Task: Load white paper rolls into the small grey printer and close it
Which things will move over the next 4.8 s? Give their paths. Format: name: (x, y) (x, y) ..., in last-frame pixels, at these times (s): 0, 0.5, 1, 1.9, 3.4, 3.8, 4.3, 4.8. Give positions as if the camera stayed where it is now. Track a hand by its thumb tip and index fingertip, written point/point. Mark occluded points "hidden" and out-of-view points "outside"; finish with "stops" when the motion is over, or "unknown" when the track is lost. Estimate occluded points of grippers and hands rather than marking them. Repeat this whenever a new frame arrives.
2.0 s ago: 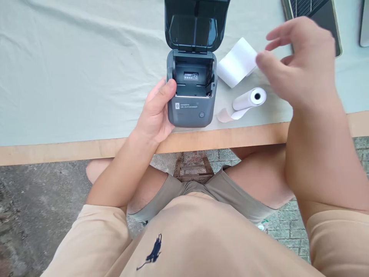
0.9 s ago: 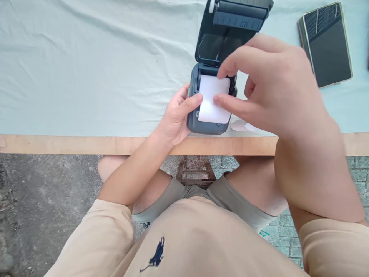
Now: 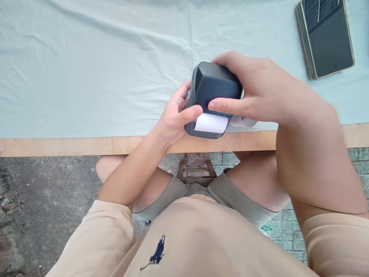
small grey printer with hinged lid: (213, 100) (210, 96) stops
white paper roll with wide black core: (212, 122) (207, 117) (213, 89) (302, 48) (291, 67) stops
white paper roll with narrow core: (247, 121) (247, 121) (247, 121) (247, 121) (221, 80) (220, 81) (227, 77) (222, 85)
left hand: (207, 94)/(202, 84) (175, 67)/(202, 81) (178, 72)/(201, 79) (190, 79)/(204, 86) (192, 83)/(204, 85) (196, 78)/(204, 86) stops

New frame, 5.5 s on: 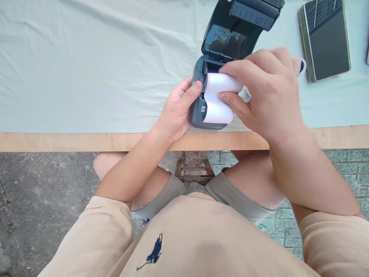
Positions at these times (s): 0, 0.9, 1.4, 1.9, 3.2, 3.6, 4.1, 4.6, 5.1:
white paper roll with narrow core: (224, 84) (225, 80) (218, 83) (221, 88) (211, 120) (223, 87) (221, 93) (315, 87) (253, 120)
left hand: (199, 79)/(208, 84) (199, 77)/(207, 83) (208, 80)/(208, 84) (216, 111)/(206, 79) (193, 65)/(204, 84) (198, 66)/(208, 85) (213, 85)/(212, 82) (204, 78)/(207, 81) (204, 81)/(208, 81)
right hand: (213, 92)/(219, 76) (227, 93)/(220, 76) (219, 94)/(219, 86) (269, 58)/(263, 15) (216, 114)/(223, 63) (230, 88)/(228, 83) (228, 98)/(232, 93) (293, 109)/(297, 89) (285, 98)/(303, 67)

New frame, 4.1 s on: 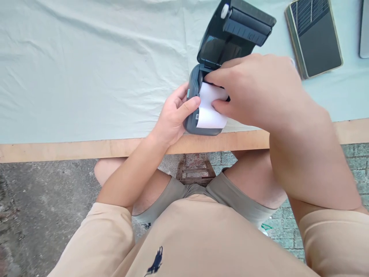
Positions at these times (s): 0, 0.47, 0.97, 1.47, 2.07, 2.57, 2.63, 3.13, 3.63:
white paper roll with wide black core: (273, 75) (273, 75) (273, 75) (247, 76) (210, 77) (207, 80) (208, 83) (201, 89) (207, 91)
white paper roll with narrow core: (213, 95) (300, 87) (243, 121) stops
left hand: (203, 89)/(204, 85) (195, 82)/(198, 84) (195, 85)/(200, 85) (196, 85)/(199, 84) (197, 84)/(198, 83) (196, 83)/(197, 83) (196, 84)/(197, 84) (197, 83)/(195, 85) (210, 105)/(197, 83)
right hand: (221, 100)/(224, 95) (283, 108)/(286, 88) (279, 96)/(295, 65) unknown

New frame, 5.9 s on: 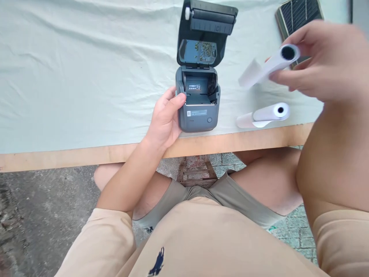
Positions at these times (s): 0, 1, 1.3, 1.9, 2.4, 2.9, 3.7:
white paper roll with narrow core: (271, 113) (213, 89) (204, 85) (198, 91) (202, 93) (202, 126) (203, 91)
left hand: (187, 86)/(190, 89) (185, 87)/(190, 89) (183, 88)/(189, 91) (186, 91)/(189, 90) (201, 118)/(191, 87) (193, 113)/(193, 86) (175, 81)/(186, 92)
right hand: (270, 87)/(270, 66) (208, 104)/(207, 89) (206, 96)/(200, 81) (197, 117)/(205, 109) (237, 28)/(216, 18) (203, 109)/(194, 72) (231, 43)/(240, 49)

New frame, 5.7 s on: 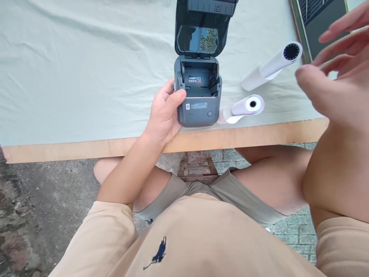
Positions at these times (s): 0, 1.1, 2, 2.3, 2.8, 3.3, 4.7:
small grey printer with hinged lid: (198, 90) (198, 91) (200, 92) (204, 94) stops
white paper roll with wide black core: (278, 62) (205, 77) (202, 87) (204, 117) stops
left hand: (188, 83)/(189, 83) (181, 84)/(188, 83) (196, 110)/(188, 83) (195, 112)/(191, 81) (175, 75)/(189, 87) (177, 77)/(189, 88) (178, 76)/(188, 89)

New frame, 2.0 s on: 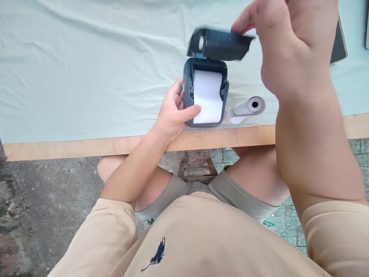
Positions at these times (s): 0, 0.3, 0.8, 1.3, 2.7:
white paper roll with wide black core: (208, 87) (210, 115) stops
black smartphone in a case: (337, 42) (337, 42) (337, 42) (337, 42) (319, 26)
left hand: (201, 109)/(193, 83) (201, 111)/(196, 82) (183, 75)/(194, 87) stops
right hand: (244, 2)/(223, 8) (210, 94)/(202, 66) (205, 95)/(198, 66) (322, 25)/outside (321, 48)/(328, 36)

